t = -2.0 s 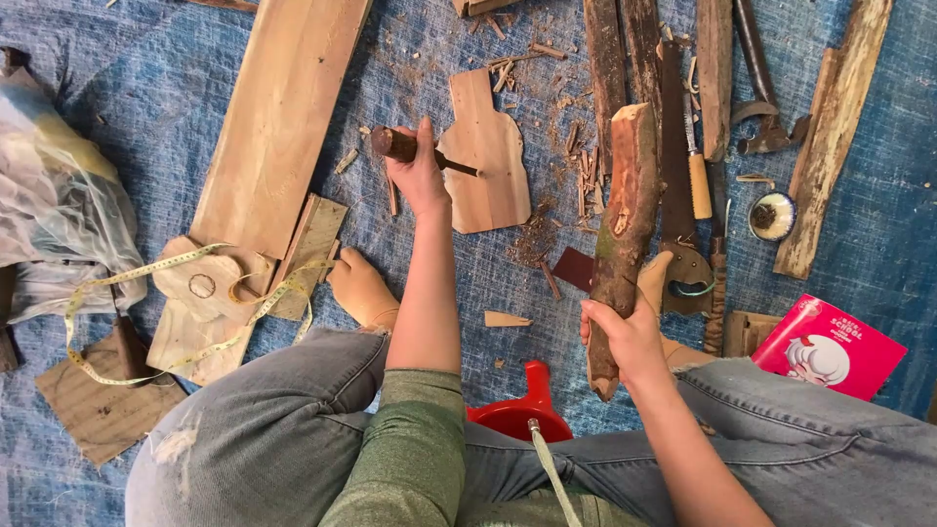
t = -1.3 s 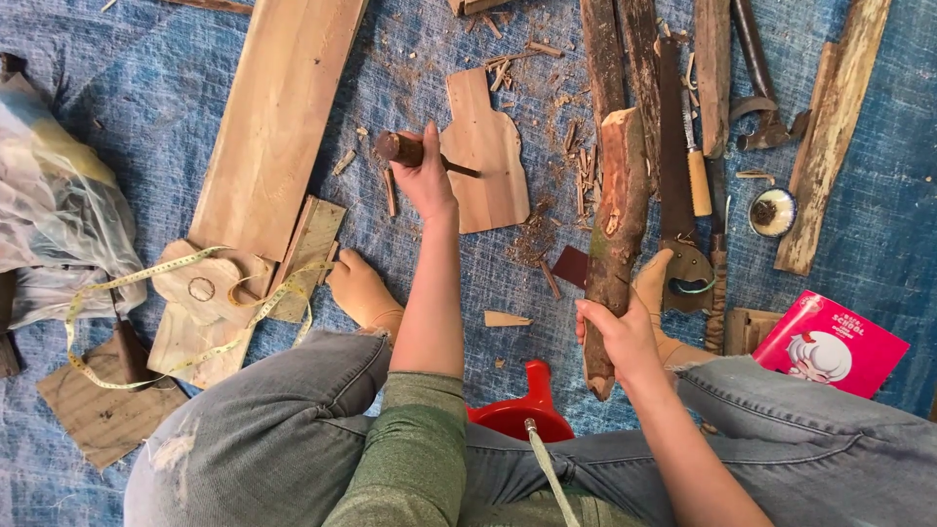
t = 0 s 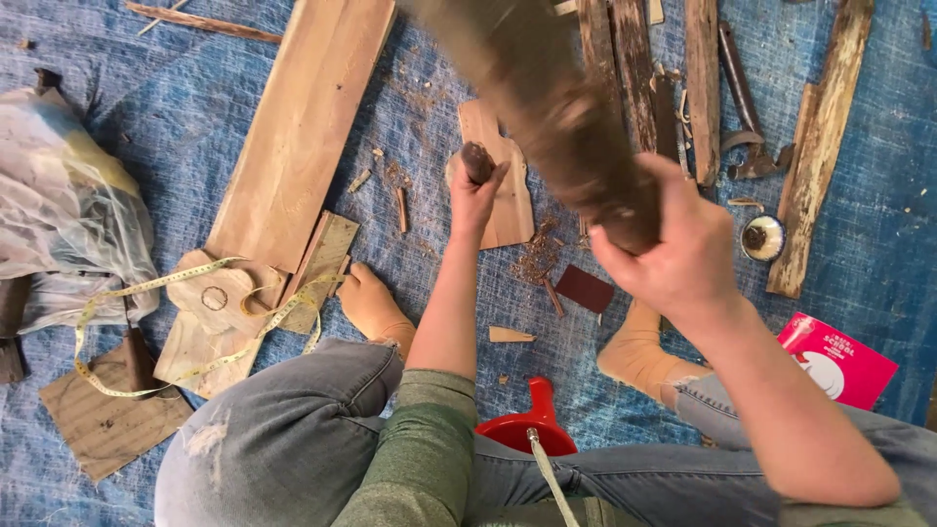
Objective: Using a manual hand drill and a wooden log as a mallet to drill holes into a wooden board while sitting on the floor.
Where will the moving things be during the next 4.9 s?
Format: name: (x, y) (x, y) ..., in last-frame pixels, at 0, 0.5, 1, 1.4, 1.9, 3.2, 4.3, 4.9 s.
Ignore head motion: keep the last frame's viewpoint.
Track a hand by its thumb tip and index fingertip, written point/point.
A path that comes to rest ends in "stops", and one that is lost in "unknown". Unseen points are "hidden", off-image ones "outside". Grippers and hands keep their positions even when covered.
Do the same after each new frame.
wooden-handled chisel-like hand drill: (477, 165) (477, 176) (477, 184) (438, 167) (503, 175) (569, 221) (543, 184) (543, 179)
bark-covered log mallet: (542, 102) (490, 144) (488, 155) (593, 215) (588, 269) (604, 276) stops
left hand: (511, 167)/(496, 175) (507, 175)/(502, 166) (500, 178)/(498, 177) (467, 154)/(454, 158) (535, 169)/(518, 160) (592, 218)/(587, 212) (565, 173)/(560, 170) (569, 173)/(559, 167)
right hand: (590, 224)/(626, 169) (566, 229)/(578, 181) (559, 223)/(571, 180) (585, 278)/(596, 268) (572, 298)/(584, 297) (585, 295)/(594, 295) stops

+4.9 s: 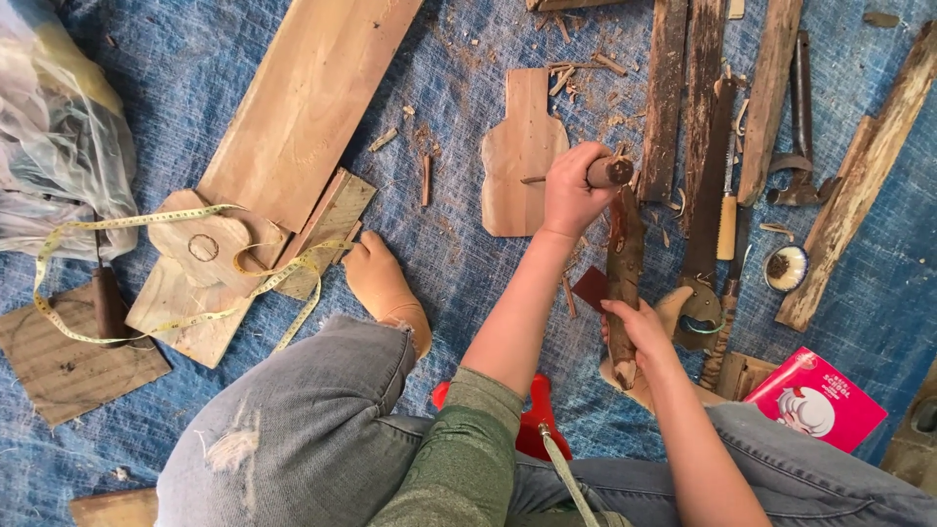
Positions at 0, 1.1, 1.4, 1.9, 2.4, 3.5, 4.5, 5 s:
wooden-handled chisel-like hand drill: (590, 174) (586, 168) (585, 167) (584, 167) (585, 167) (573, 174) (568, 172) (443, 181)
bark-covered log mallet: (624, 278) (620, 279) (620, 278) (621, 281) (621, 280) (721, 162) (631, 173) (615, 273)
left hand: (619, 172)/(612, 165) (616, 167)/(609, 160) (616, 165)/(608, 157) (614, 160)/(607, 159) (613, 165)/(608, 159) (602, 175)/(594, 170) (593, 169)/(588, 169) (427, 144)/(431, 151)
right hand: (600, 302)/(610, 302) (599, 303)/(608, 303) (599, 304)/(608, 304) (601, 305)/(608, 305) (598, 305)/(606, 306) (651, 279)/(696, 255) (627, 274)/(661, 249) (599, 303)/(606, 304)

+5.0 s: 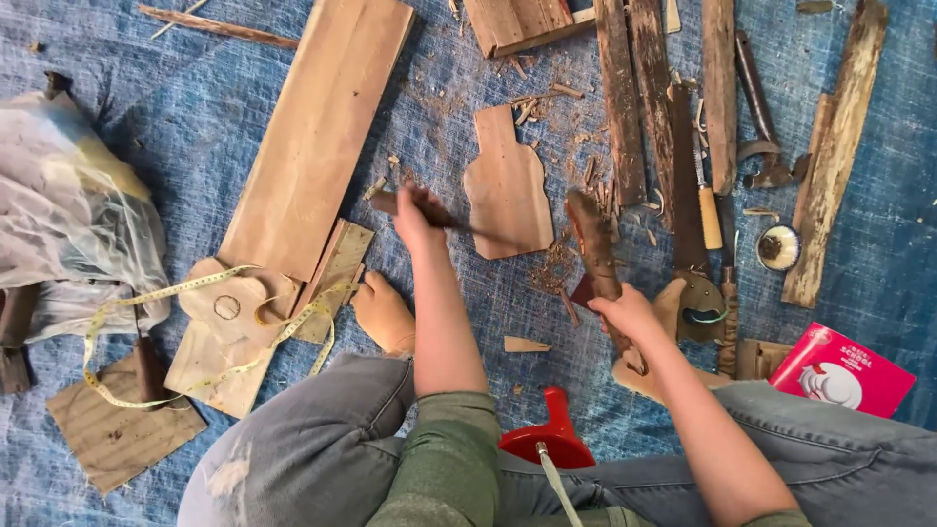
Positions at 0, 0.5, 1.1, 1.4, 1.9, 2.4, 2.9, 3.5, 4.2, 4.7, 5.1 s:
wooden-handled chisel-like hand drill: (427, 215) (463, 204) (564, 193) (557, 190) (547, 185) (538, 185) (537, 184) (530, 180) (453, 167) (464, 172) (486, 181)
bark-covered log mallet: (602, 275) (577, 304) (600, 289) (598, 288) (596, 285) (661, 191) (713, 139) (577, 200) (595, 291) stops
left hand: (408, 185)/(413, 191) (481, 185)/(474, 182) (575, 192)/(579, 180) (574, 181)/(571, 181) (565, 178)/(561, 175) (557, 176)/(553, 175) (557, 175)/(551, 176) (541, 167)/(540, 178) (468, 135)/(462, 151) (482, 143)/(476, 160) (515, 155)/(503, 170)
right hand: (591, 306)/(599, 306) (573, 333)/(576, 329) (592, 312)/(597, 309) (589, 310)/(595, 307) (589, 312)/(596, 307) (624, 262)/(647, 257) (643, 261)/(669, 260) (579, 276)/(614, 245) (575, 311)/(580, 312) stops

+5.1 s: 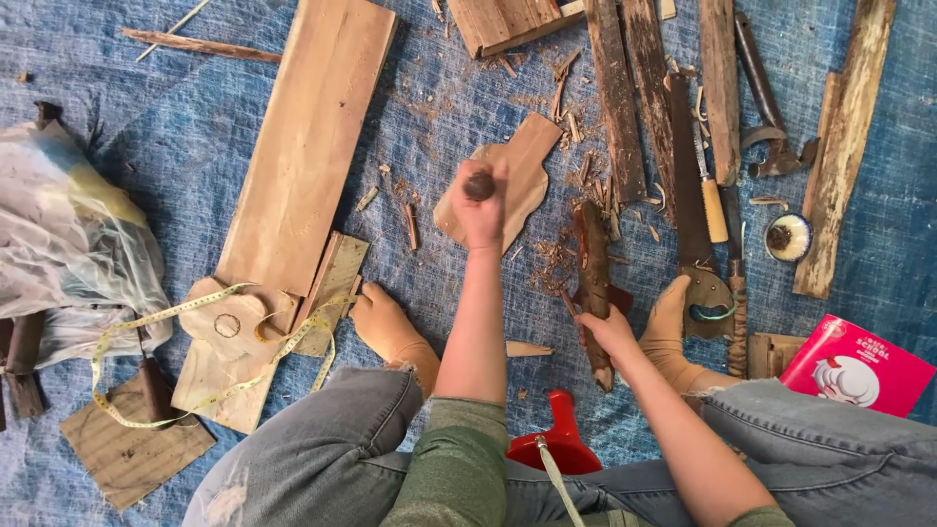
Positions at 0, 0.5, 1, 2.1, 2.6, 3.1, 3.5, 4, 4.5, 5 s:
wooden-handled chisel-like hand drill: (479, 189) (539, 205) (533, 210) (496, 209) (472, 202) (445, 195) (425, 69) (436, 182) (435, 199) (446, 221)
bark-covered log mallet: (594, 288) (596, 287) (596, 286) (552, 212) (520, 238) (683, 234) (626, 259) (579, 265) (578, 274) (580, 272)
left hand: (507, 161)/(496, 177) (564, 182)/(553, 194) (555, 186)/(545, 200) (523, 206)/(517, 199) (507, 195)/(507, 187) (474, 169)/(463, 183) (488, 63)/(427, 106) (480, 190)/(460, 179) (469, 199)/(456, 188) (469, 229)/(462, 217)
right hand: (575, 317)/(583, 314) (575, 316)/(585, 312) (578, 316)/(588, 313) (578, 288)/(604, 258) (570, 299)/(582, 268) (637, 298)/(648, 294) (585, 276)/(588, 281) (556, 291)/(568, 289) (566, 307)/(576, 293) (567, 308)/(578, 295)

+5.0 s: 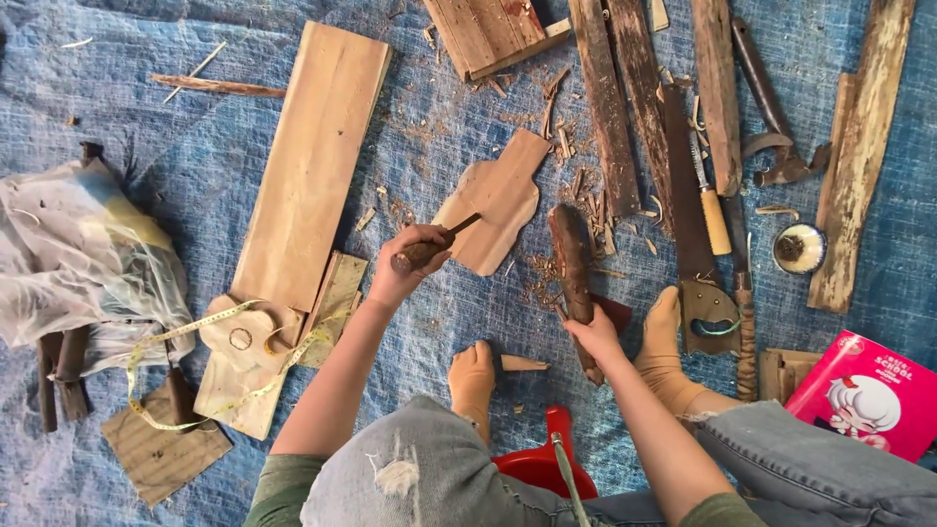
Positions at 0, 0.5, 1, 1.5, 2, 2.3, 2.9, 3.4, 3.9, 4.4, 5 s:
wooden-handled chisel-like hand drill: (427, 247) (426, 248) (428, 245) hidden hidden hidden hidden (466, 221) (490, 237) (423, 200) (434, 199)
bark-covered log mallet: (575, 290) (576, 290) (577, 290) (475, 218) (444, 265) (452, 234) (476, 231) (496, 207) (584, 275) (585, 296) (585, 297)
left hand: (450, 254)/(442, 243) (446, 255)/(440, 245) (452, 249)/(446, 239) (467, 224)/(467, 216) (473, 228)/(471, 221) (474, 231)/(471, 225) (484, 232)/(479, 227) (499, 224)/(494, 218) (511, 240)/(506, 223) (444, 208)/(429, 186) (453, 207)/(440, 183)
right hand: (562, 326)/(575, 312) (563, 325)/(575, 311) (564, 325)/(575, 312) (539, 283)/(550, 228) (525, 293)/(518, 237) (536, 272)/(530, 219) (553, 263)/(550, 214) (571, 247)/(570, 198) (571, 307)/(586, 307) (570, 318)/(580, 318) (572, 317)/(581, 315)

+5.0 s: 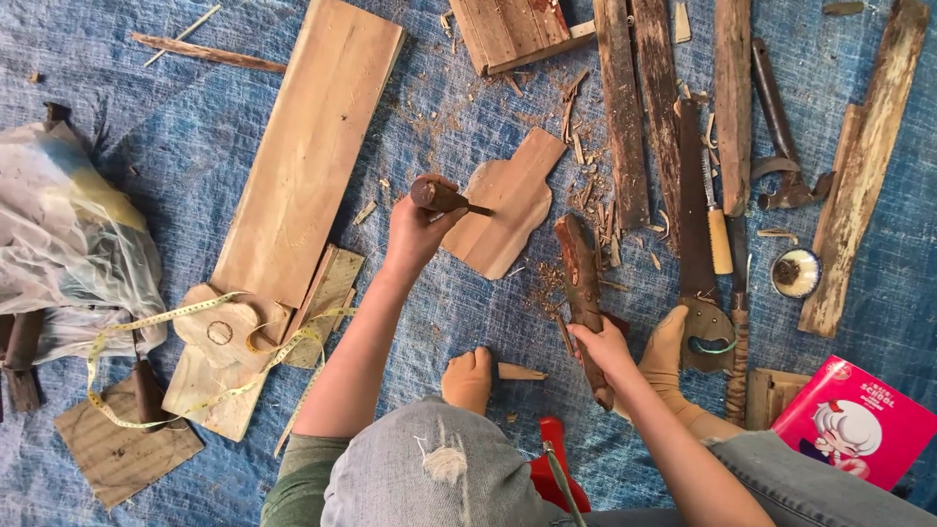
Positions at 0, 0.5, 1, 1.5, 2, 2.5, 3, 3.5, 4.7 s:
wooden-handled chisel-like hand drill: (444, 199) (445, 203) (442, 206) (467, 200) (487, 214) (487, 204) (486, 193) (438, 202) (438, 200)
bark-covered log mallet: (584, 307) (584, 308) (583, 307) (583, 202) (503, 197) (500, 205) (501, 148) (607, 219) (593, 269)
left hand: (463, 208)/(452, 182) (464, 213)/(454, 187) (460, 216)/(450, 190) (489, 211)/(483, 192) (514, 223)/(506, 220) (496, 188)/(491, 185) (509, 202)/(490, 207) (466, 195)/(455, 193) (462, 181)/(455, 195)
right hand: (570, 327)/(578, 325) (568, 325)/(578, 325) (568, 327)/(578, 325) (580, 289)/(612, 266) (564, 267)/(579, 223) (570, 276)/(578, 230) (574, 253)/(595, 199) (590, 281)/(607, 276) (567, 290)/(576, 289)

